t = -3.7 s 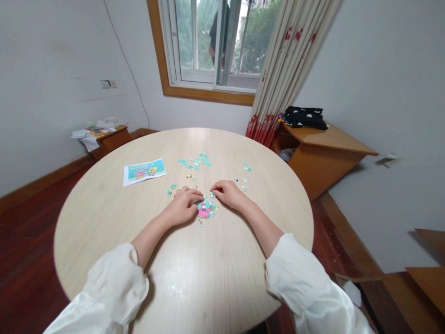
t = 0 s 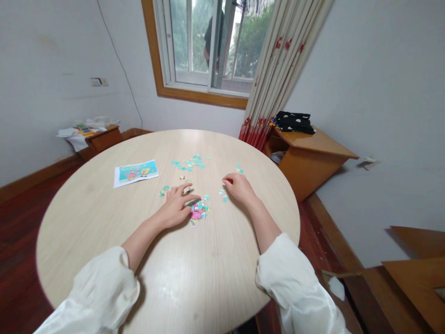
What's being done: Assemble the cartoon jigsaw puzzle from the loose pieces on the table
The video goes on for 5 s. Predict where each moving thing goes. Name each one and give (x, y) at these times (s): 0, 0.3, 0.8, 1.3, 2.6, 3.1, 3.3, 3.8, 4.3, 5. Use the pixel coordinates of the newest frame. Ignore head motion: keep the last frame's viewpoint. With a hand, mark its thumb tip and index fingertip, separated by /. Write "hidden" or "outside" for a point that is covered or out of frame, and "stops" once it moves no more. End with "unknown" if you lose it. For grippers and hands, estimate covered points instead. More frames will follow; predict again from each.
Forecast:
pale turquoise puzzle piece: (221, 192) (221, 192) (221, 193) (209, 189) (198, 199) (205, 197) stops
right hand: (225, 181)/(221, 183) (236, 180)/(230, 181) (220, 195)/(220, 191) (208, 190)/(207, 189) (199, 197)/(202, 197) (208, 198)/(207, 195) (208, 200)/(206, 198) (206, 200)/(204, 198) (207, 195)/(207, 197) (233, 184)/(229, 184)

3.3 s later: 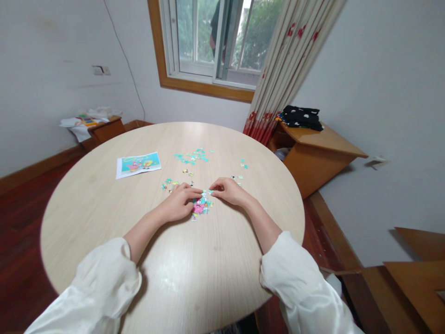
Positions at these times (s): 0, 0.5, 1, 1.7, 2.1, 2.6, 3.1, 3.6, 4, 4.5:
turquoise puzzle piece: (228, 194) (228, 194) (228, 194) (228, 194) (229, 193) (212, 191) (206, 194) (207, 196) (208, 191) (208, 191)
right hand: (211, 194)/(209, 193) (208, 194)/(206, 193) (210, 189)/(209, 191) (236, 179)/(232, 179) (228, 198)/(230, 193) (210, 193)/(212, 191) (204, 196)/(207, 195) (206, 196)/(209, 195) (234, 172)/(236, 173) (241, 183)/(240, 181)

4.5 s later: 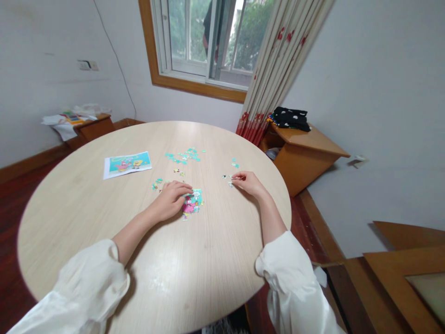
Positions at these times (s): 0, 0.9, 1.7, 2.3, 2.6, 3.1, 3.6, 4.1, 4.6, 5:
light blue patterned puzzle piece: (230, 183) (209, 190) (206, 189) (206, 191) (206, 191) (203, 202) (201, 206) stops
left hand: (182, 198)/(193, 197) (193, 202)/(197, 199) stops
right hand: (233, 182)/(232, 180) (208, 187)/(210, 185) (206, 190)/(208, 189) (205, 190)/(207, 188) (204, 193)/(206, 191) (200, 201)/(206, 199) (201, 205)/(204, 203) (204, 205)/(204, 203) (200, 206)/(203, 204) (199, 208)/(203, 204)

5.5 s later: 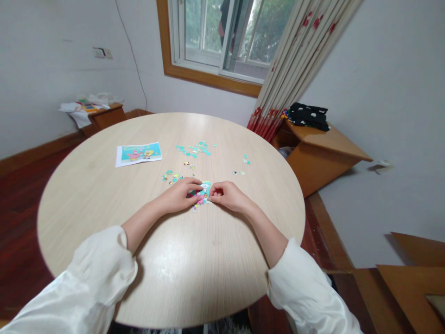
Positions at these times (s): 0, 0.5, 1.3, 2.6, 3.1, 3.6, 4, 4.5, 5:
light blue patterned puzzle piece: (207, 199) (207, 199) (210, 198) (209, 201) (207, 200) (205, 199) (235, 175) (231, 184) (230, 184)
right hand: (208, 199)/(210, 201) (208, 198)/(209, 201) (207, 198)/(213, 194) (210, 203)/(208, 203) (210, 201)/(208, 205) (209, 199)/(209, 205) (234, 170)/(232, 174) (231, 182)/(230, 184) (234, 175)/(233, 174)

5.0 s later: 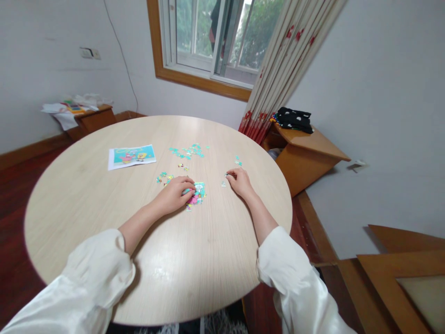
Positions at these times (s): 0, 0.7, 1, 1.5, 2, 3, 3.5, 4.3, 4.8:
white puzzle piece with dark spot: (227, 176) (206, 195) (205, 200) (205, 200) (205, 201) (205, 199) (207, 193) (228, 182) (230, 182)
left hand: (193, 191)/(197, 195) (198, 197)/(199, 197) (198, 197)/(199, 198) (198, 197)/(199, 198) (197, 197)/(199, 198) (198, 197)/(199, 198) (196, 195)/(199, 198) (191, 187)/(189, 190) (181, 180)/(186, 181)
right hand: (227, 176)/(226, 175) (205, 196)/(206, 194) (204, 200)/(207, 198) (204, 200)/(206, 200) (207, 199)/(205, 202) (205, 203)/(204, 200) (208, 192)/(209, 191) (228, 178)/(227, 177) (250, 171)/(246, 166)

